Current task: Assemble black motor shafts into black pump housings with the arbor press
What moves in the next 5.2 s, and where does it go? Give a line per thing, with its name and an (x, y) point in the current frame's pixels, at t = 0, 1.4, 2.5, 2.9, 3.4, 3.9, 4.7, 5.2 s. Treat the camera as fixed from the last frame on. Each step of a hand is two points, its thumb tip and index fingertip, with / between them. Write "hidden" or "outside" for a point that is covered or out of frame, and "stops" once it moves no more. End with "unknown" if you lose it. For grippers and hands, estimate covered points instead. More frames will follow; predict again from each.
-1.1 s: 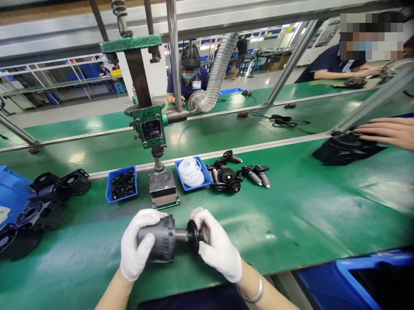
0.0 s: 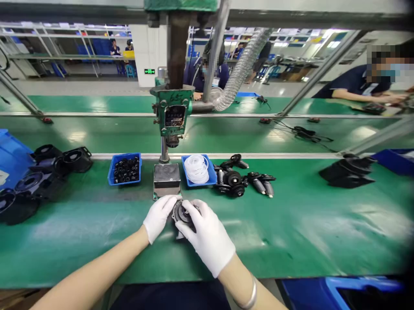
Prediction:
black motor shaft with impeller: (182, 213) (189, 215) (180, 211) (179, 211) (181, 206) (180, 212) (172, 224) (178, 210)
black pump housing: (182, 220) (188, 223) (180, 219) (179, 219) (180, 219) (180, 223) (173, 234) (177, 224)
white sealing ring: hidden hidden hidden (209, 169) (182, 208) (180, 218) (172, 227) hidden
left hand: (177, 198)/(182, 197) (189, 237)/(177, 193) (177, 238)/(171, 189) (176, 243)/(171, 190) (172, 209)/(178, 198) (168, 217)/(172, 218) (161, 234)/(172, 212) (182, 242)/(166, 204)
right hand: (182, 222)/(180, 203) (221, 213)/(213, 203) (212, 164)/(212, 163) (211, 167)/(208, 167) (196, 201)/(191, 203) (185, 238)/(186, 216) (180, 244)/(182, 218) (175, 244)/(171, 218)

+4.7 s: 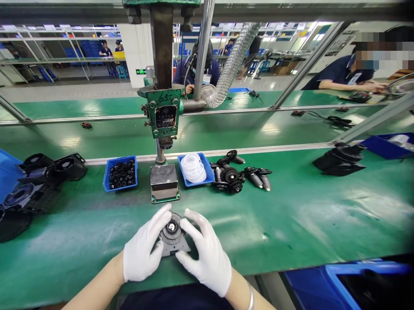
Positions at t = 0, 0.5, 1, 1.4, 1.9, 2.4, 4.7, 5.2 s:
black motor shaft with impeller: (171, 227) (177, 213) (197, 210) (190, 214) (184, 219) (182, 219) (178, 213) (174, 214)
black pump housing: (172, 238) (176, 227) (192, 221) (188, 225) (184, 225) (182, 225) (180, 222) (176, 223)
black pump cover with spout: hidden hidden hidden hidden hidden hidden outside (222, 231)
left hand: (161, 239)/(170, 214) (182, 244)/(164, 207) (151, 213)/(147, 185) (160, 221)/(155, 193) (192, 239)/(172, 195) (191, 239)/(169, 196) (184, 230)/(165, 193) (176, 232)/(162, 195)
right hand: (181, 247)/(181, 221) (176, 248)/(170, 221) (190, 232)/(182, 218) (189, 238)/(178, 221) (212, 215)/(203, 206) (206, 213)/(198, 199) outside (228, 215)/(219, 211)

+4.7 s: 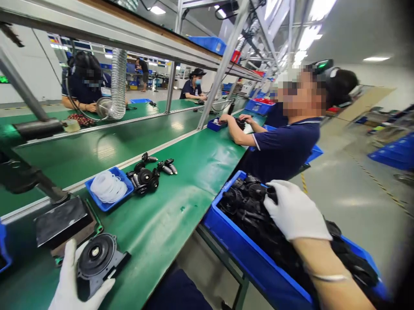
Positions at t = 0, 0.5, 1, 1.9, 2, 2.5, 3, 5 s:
black pump housing: (98, 263) (94, 269) (100, 268) (84, 280) (84, 280) (84, 281) (82, 283) (49, 213)
black pump cover with spout: (272, 195) (149, 232) (147, 228) (85, 255) (85, 255) (85, 255) (85, 255) (49, 199)
arbor press lever with red knob: (18, 82) (18, 82) (18, 82) hidden hidden hidden hidden (60, 121)
left hand: (108, 266)/(69, 241) (99, 278)/(63, 248) (102, 297)/(82, 246) (99, 294)/(90, 242) (100, 295)/(89, 241) (100, 295)/(88, 240) (97, 296)/(86, 242) (61, 219)/(38, 191)
right hand: (262, 195)/(260, 184) (149, 215)/(142, 215) (147, 235)/(143, 218) (84, 262)/(77, 242) stops

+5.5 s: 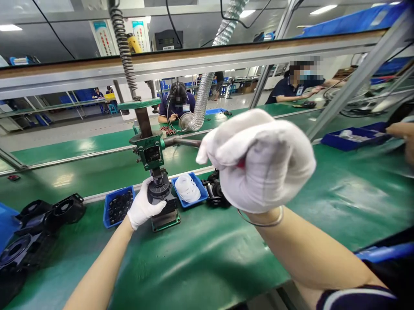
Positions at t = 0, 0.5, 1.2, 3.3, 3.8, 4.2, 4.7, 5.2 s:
black pump housing: (160, 195) (157, 192) (165, 247) (227, 239) (276, 238) (332, 158) stops
black pump cover with spout: (160, 185) (156, 184) (165, 235) (235, 225) (284, 227) (333, 148) stops
arbor press lever with red knob: (194, 144) (194, 150) (172, 98) stops
black motor shaft with impeller: (242, 191) (242, 191) (242, 191) (242, 191) (242, 191) (242, 191) (243, 187) (265, 193)
left hand: (165, 202)/(155, 178) (165, 204)/(154, 178) (149, 266)/(150, 225) (208, 228)/(212, 217) (223, 253)/(234, 241) (217, 234)/(225, 227) (217, 233)/(227, 230) (221, 233)/(225, 225)
right hand: (254, 158)/(211, 172) (292, 168)/(228, 176) (181, 251)/(164, 225) (233, 230)/(233, 213) (273, 240)/(286, 212) (271, 189)/(277, 181) (244, 185)/(246, 185) (256, 186)/(239, 185)

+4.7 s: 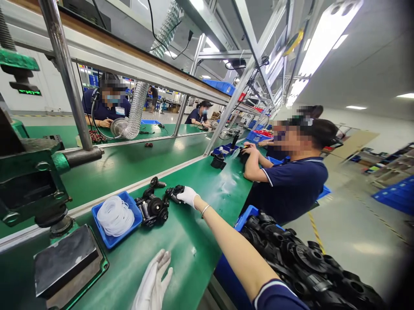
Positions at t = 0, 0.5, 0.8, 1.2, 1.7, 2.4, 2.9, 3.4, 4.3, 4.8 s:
black motor shaft with impeller: (173, 195) (190, 202) (148, 268) outside outside outside outside outside (82, 309) (86, 296)
left hand: (150, 262)/(161, 251) (154, 265)/(158, 248) (150, 277)/(150, 259) outside/(94, 303) outside/(92, 306) outside/(86, 309) outside outside outside outside
right hand: (174, 192)/(176, 191) (183, 196)/(170, 197) (139, 288)/(125, 258) outside/(104, 275) (110, 306)/(102, 276) (116, 301)/(109, 273) outside outside (101, 301)/(96, 289) (94, 293)/(103, 271)

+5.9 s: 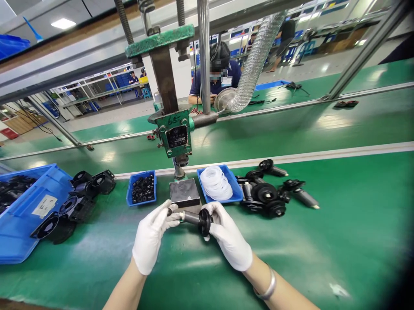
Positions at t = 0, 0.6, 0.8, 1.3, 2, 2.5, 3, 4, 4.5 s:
black motor shaft with impeller: (199, 220) (200, 221) (199, 220) (197, 222) (196, 228) (200, 226) (200, 227) (204, 232) (209, 265)
small black shaft cap: (169, 212) (169, 215) (171, 216) (175, 216) (176, 223) (179, 221) (180, 222) (183, 225) (180, 255)
left hand: (167, 208)/(169, 201) (165, 201)/(173, 206) (161, 204)/(173, 206) (171, 210)/(177, 204) (174, 215)/(177, 219) (185, 236)/(175, 201) (160, 231)/(156, 196) (161, 255)/(162, 251) (142, 235)/(153, 231)
right hand: (203, 224)/(209, 215) (204, 224)/(209, 216) (204, 224)/(209, 216) (204, 228)/(207, 220) (210, 242)/(210, 233) (209, 233)/(215, 229) (205, 232)/(209, 222) (208, 236)/(219, 228) (218, 270)/(230, 267)

